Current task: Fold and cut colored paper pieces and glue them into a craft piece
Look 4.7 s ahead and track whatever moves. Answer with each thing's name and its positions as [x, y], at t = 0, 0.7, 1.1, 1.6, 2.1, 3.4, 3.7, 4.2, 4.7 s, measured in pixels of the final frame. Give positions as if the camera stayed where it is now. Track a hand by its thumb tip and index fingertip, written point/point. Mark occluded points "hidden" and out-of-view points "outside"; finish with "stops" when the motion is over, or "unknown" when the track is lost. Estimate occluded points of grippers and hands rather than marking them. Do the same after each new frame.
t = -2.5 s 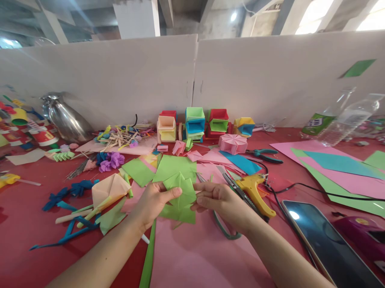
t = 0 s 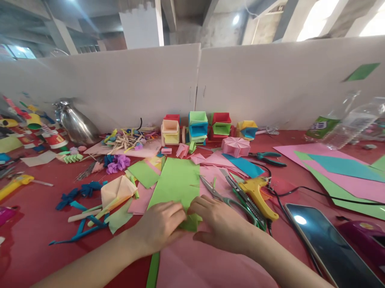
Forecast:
left hand: [186, 231]/[184, 224] [185, 239]/[187, 229] [185, 227]/[187, 226] [187, 236]/[187, 231] [184, 226]/[186, 231] [181, 221]/[180, 229] [179, 220]/[183, 220] [181, 222]/[184, 226] [187, 260]/[185, 227]
right hand: [195, 236]/[190, 218] [197, 227]/[194, 232] [197, 223]/[194, 232] [194, 225]/[192, 234] [197, 224]/[196, 230] [197, 219]/[200, 227] [198, 221]/[201, 224] [199, 219]/[196, 223] [195, 228]/[193, 233]

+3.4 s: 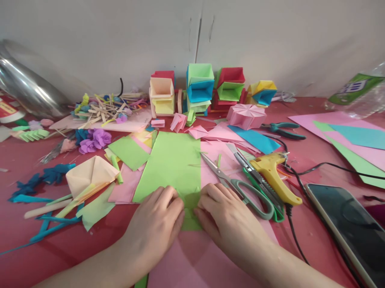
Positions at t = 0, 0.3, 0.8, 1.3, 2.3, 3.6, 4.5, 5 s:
folded green paper piece: [190, 210] [191, 210] [190, 210] [188, 212] [186, 234] [211, 241] [203, 213] [204, 211]
left hand: [179, 209]/[178, 219] [176, 208]/[182, 208] [179, 210]/[183, 215] [188, 260]/[184, 217] [189, 211]/[196, 220] [205, 199]/[203, 229] [206, 208]/[213, 217] [199, 205]/[198, 212]
right hand: [199, 206]/[203, 216] [200, 208]/[204, 212] [202, 205]/[199, 211] [198, 222]/[196, 226] [205, 217]/[182, 213] [234, 224]/[199, 213] [215, 207]/[212, 218] [216, 205]/[211, 213]

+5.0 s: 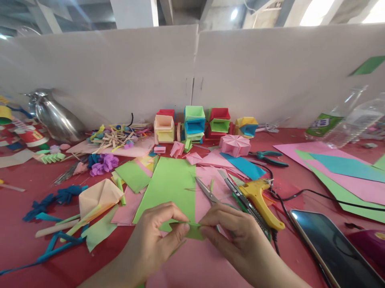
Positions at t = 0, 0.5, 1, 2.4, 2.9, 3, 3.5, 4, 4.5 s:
folded green paper piece: [192, 230] [192, 230] [185, 230] [192, 227] [189, 227] [191, 228] [188, 232] [186, 239] [187, 246]
left hand: [189, 224]/[188, 231] [190, 226]/[188, 233] [193, 231]/[191, 235] [197, 232]/[196, 228] [197, 236]/[199, 218] [196, 235]/[201, 218] [198, 230]/[201, 233] [197, 235]/[205, 228] [199, 241]/[208, 231]
right hand: [202, 225]/[198, 233] [203, 224]/[197, 232] [197, 230]/[193, 238] [197, 221]/[193, 216] [202, 222]/[193, 211] [203, 222]/[194, 214] [201, 226]/[195, 227] [203, 228]/[193, 233] [209, 235]/[191, 238]

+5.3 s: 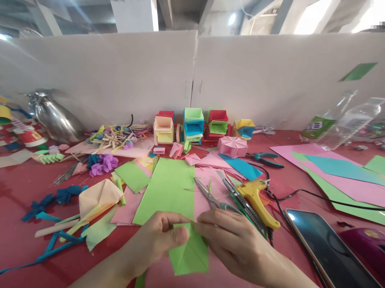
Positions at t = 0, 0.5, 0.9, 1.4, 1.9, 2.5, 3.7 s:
folded green paper piece: [190, 250] [192, 235] [194, 227] [192, 229] [193, 228] [194, 205] [180, 203]
left hand: [191, 230]/[202, 227] [196, 232]/[203, 231] [193, 232]/[200, 228] [186, 223]/[194, 223] [189, 226]/[194, 228] [190, 219]/[199, 208] [184, 190]/[184, 188]
right hand: [210, 230]/[192, 232] [198, 226]/[196, 229] [200, 228]/[199, 237] [200, 224]/[198, 229] [200, 225]/[195, 233] [196, 210]/[201, 229] [208, 202]/[210, 209]

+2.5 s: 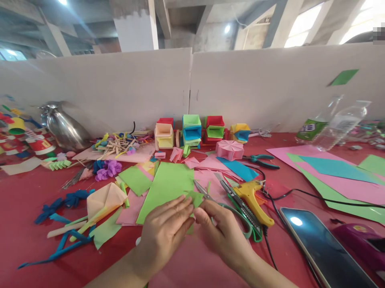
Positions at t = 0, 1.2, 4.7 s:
folded green paper piece: [192, 203] [180, 202] [199, 160]
left hand: [189, 216]/[197, 206] [182, 190]/[183, 188] [194, 161]/[187, 168]
right hand: [194, 208]/[199, 225] [205, 200]/[207, 207] unknown

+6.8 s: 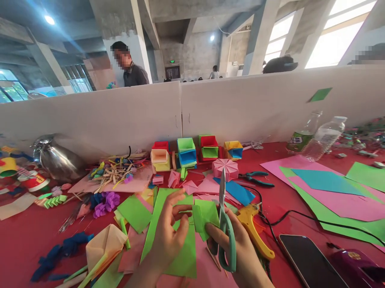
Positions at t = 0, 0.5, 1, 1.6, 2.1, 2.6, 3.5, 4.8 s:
folded green paper piece: [205, 217] [183, 201] [172, 187] [179, 192] [182, 196] [185, 199] [183, 198] [192, 237]
green-handled scissors: [223, 217] [218, 228] [199, 232] [201, 238] [201, 240] [202, 241] [209, 234] [217, 256]
left hand: [184, 212]/[186, 197] [182, 201]/[179, 207] [166, 192]/[164, 196] [174, 197]/[172, 203] [175, 200]/[175, 207] [179, 202]/[178, 209] [178, 200]/[177, 206] [188, 232]/[190, 227]
right hand: [208, 221]/[212, 215] [205, 241]/[208, 216] [197, 263]/[195, 232] [193, 260]/[193, 234] [193, 260]/[195, 235] [190, 257]/[195, 236] [197, 241]/[200, 226] [191, 220]/[196, 225]

